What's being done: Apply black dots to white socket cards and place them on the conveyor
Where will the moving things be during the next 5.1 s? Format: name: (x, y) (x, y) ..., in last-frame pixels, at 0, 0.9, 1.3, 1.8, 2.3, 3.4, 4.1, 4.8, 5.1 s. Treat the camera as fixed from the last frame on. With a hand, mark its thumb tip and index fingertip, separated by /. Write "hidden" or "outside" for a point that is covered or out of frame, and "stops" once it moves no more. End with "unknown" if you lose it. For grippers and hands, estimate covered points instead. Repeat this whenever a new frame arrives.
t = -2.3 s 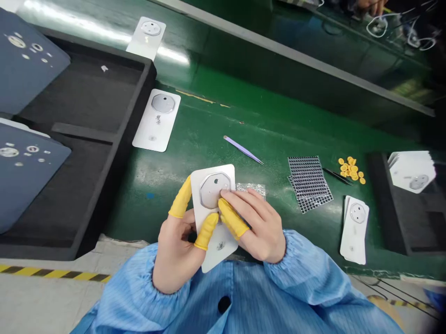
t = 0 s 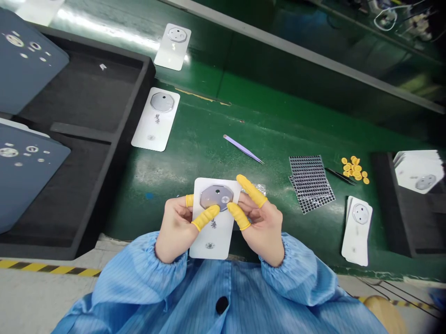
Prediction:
white card with round socket-like plate: (214, 218) (176, 201) (218, 232) (217, 229) (215, 225) (222, 226) (224, 228) (199, 269) (205, 273)
clear plastic sticker sheet: (260, 191) (242, 206) (250, 205) (248, 211) (248, 213) hidden hidden (240, 206) (240, 206)
left hand: (223, 211)/(220, 204) (185, 186)/(156, 156) (231, 214)/(233, 206) (222, 211)/(228, 208) (221, 208)/(228, 200) (219, 230)/(222, 224) (226, 209)/(224, 200) (232, 183)/(241, 200) (242, 200)/(246, 214)
right hand: (230, 207)/(239, 178) (234, 212)/(231, 197) (242, 219)/(235, 209) (234, 207)/(228, 199) (237, 194)/(233, 193) (224, 234)/(213, 217) (236, 211)/(251, 172) (261, 195)/(248, 187) (265, 197)/(252, 190)

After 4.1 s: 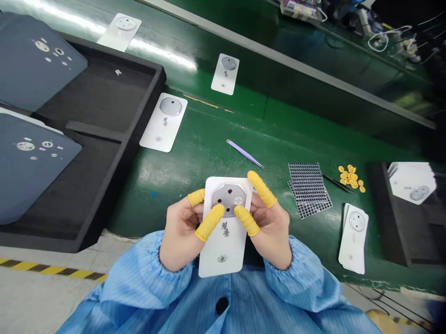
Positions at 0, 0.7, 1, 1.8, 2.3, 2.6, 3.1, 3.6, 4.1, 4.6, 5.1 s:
white card with round socket-like plate: (225, 226) (199, 254) (202, 256) (348, 236) (349, 236) stops
white card with round socket-like plate: (225, 74) (225, 74) (225, 74) (225, 74) (250, 63) (224, 101) (178, 169) (225, 211) stops
clear plastic sticker sheet: hidden (241, 208) (241, 208) (241, 208) (241, 208) (241, 208) (239, 209) (253, 213) (248, 217) (249, 215) (237, 213)
left hand: (229, 208)/(227, 200) (235, 183)/(243, 200) (245, 198)/(247, 212) (228, 195)/(227, 187) (210, 188)/(211, 184) (210, 182)/(210, 179) (168, 170)/(146, 147) (232, 210)/(232, 205) (228, 218)/(235, 212) (220, 211)/(232, 205) (209, 201)/(205, 190)
right hand: (238, 210)/(254, 174) (263, 195)/(250, 188) (266, 197)/(254, 191) (341, 174)/(345, 166) (242, 91)/(253, 85) unknown

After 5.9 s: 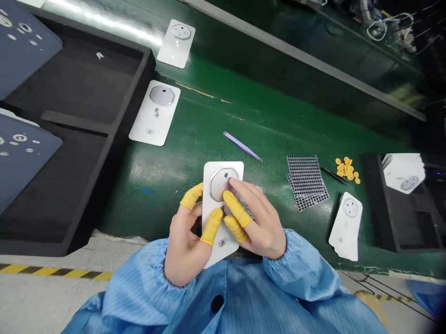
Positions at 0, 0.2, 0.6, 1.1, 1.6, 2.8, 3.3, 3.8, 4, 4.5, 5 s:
white card with round socket-like plate: (221, 212) (220, 216) (229, 211) (226, 217) (222, 223) (205, 206) (225, 213) (228, 215) (226, 216) (232, 216) (227, 214)
clear plastic sticker sheet: (250, 196) (253, 194) (253, 194) (253, 194) (261, 206) (242, 210) hidden hidden hidden hidden hidden
left hand: (222, 217)/(210, 185) (222, 220)/(208, 187) (229, 211)/(218, 192) unknown
right hand: (228, 221)/(223, 201) (225, 223)/(222, 199) (239, 203)/(243, 178) unknown

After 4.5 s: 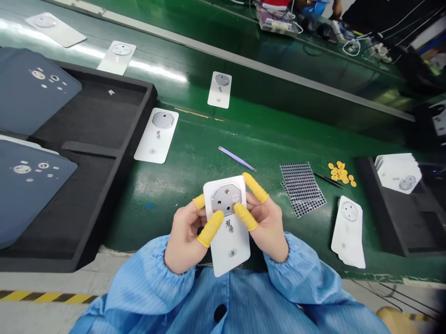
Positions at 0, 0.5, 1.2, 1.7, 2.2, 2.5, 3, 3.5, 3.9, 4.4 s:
white card with round socket-like plate: (227, 225) (223, 224) (352, 228) (355, 233) stops
white card with round socket-like plate: (220, 89) (220, 89) (220, 89) (220, 89) (220, 89) (220, 89) (220, 89) (259, 87) (291, 144) (261, 202)
clear plastic sticker sheet: hidden hidden (239, 217) (237, 212) (240, 208) (242, 210) (258, 199) (268, 199) stops
left hand: (223, 216)/(227, 205) (225, 220)/(224, 214) (223, 217)/(221, 202) (205, 228)/(203, 219) (222, 233)/(225, 229) (213, 227)/(225, 229) (219, 156)/(217, 152) (252, 89)/(243, 87) (255, 171)/(239, 154) (241, 223)/(238, 195)
right hand: (237, 208)/(245, 175) (225, 221)/(237, 183) (369, 215)/(387, 210) (230, 235)/(223, 231) (232, 234)/(222, 226) (227, 229)/(217, 225) (238, 206)/(235, 207) (248, 199)/(245, 201) (280, 188)/(283, 180) (266, 223)/(250, 206)

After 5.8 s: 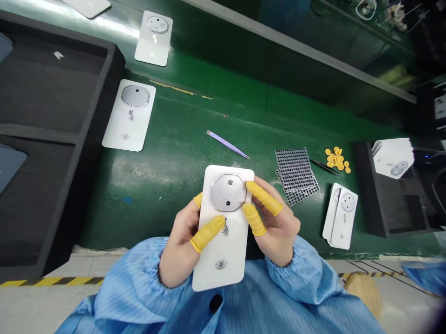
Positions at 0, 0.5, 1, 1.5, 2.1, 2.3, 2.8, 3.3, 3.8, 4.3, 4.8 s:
white card with round socket-like plate: (223, 227) (217, 228) (217, 222) (217, 221) (213, 224) (215, 221) (210, 217) (211, 221) (212, 225) (206, 222) (182, 206)
clear plastic sticker sheet: (260, 194) (260, 194) (260, 194) (260, 194) (260, 194) (260, 194) (260, 194) (239, 189) (244, 196) (233, 212) (229, 208)
left hand: (232, 219)/(229, 199) (233, 217)/(225, 211) (232, 214)/(225, 207) (225, 218)/(225, 207) (223, 216)/(217, 208) (223, 211)/(219, 203) (220, 207)/(216, 200) unknown
right hand: (246, 209)/(251, 187) (237, 212)/(244, 193) (239, 211)/(246, 192) (240, 213)/(250, 197) (236, 216)/(247, 200) (236, 210)/(244, 192) (229, 205)/(235, 188) (236, 207)/(231, 198) (234, 214)/(222, 206) (222, 206)/(216, 201) (227, 196)/(221, 188)

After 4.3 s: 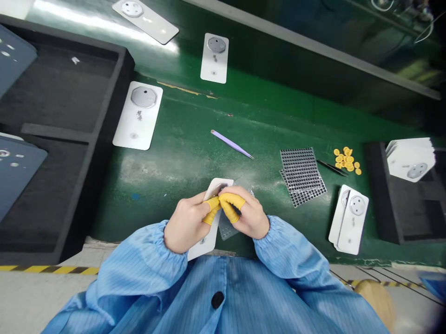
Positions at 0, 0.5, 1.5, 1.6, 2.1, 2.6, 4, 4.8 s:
white card with round socket-like plate: (209, 220) (183, 204) (212, 221) (213, 223) (217, 228) (217, 225) (183, 195) (186, 194)
clear plastic sticker sheet: (236, 212) (231, 208) (238, 201) stops
purple tweezers: (232, 144) (232, 144) (232, 144) (232, 144) (232, 144) (232, 144) (223, 146) hidden
left hand: (210, 207)/(212, 219) (185, 199)/(161, 159) (213, 222)/(215, 196) (217, 222)/(214, 189) (218, 218)/(224, 203) (219, 210)/(223, 204) (175, 198)/(178, 198) (179, 197)/(181, 194)
right hand: (224, 205)/(218, 199) (230, 195)/(224, 187) (218, 220)/(201, 198) (222, 219)/(205, 196) (238, 207)/(250, 183) (236, 206)/(248, 184) (219, 151)/(211, 144) (200, 184)/(190, 183)

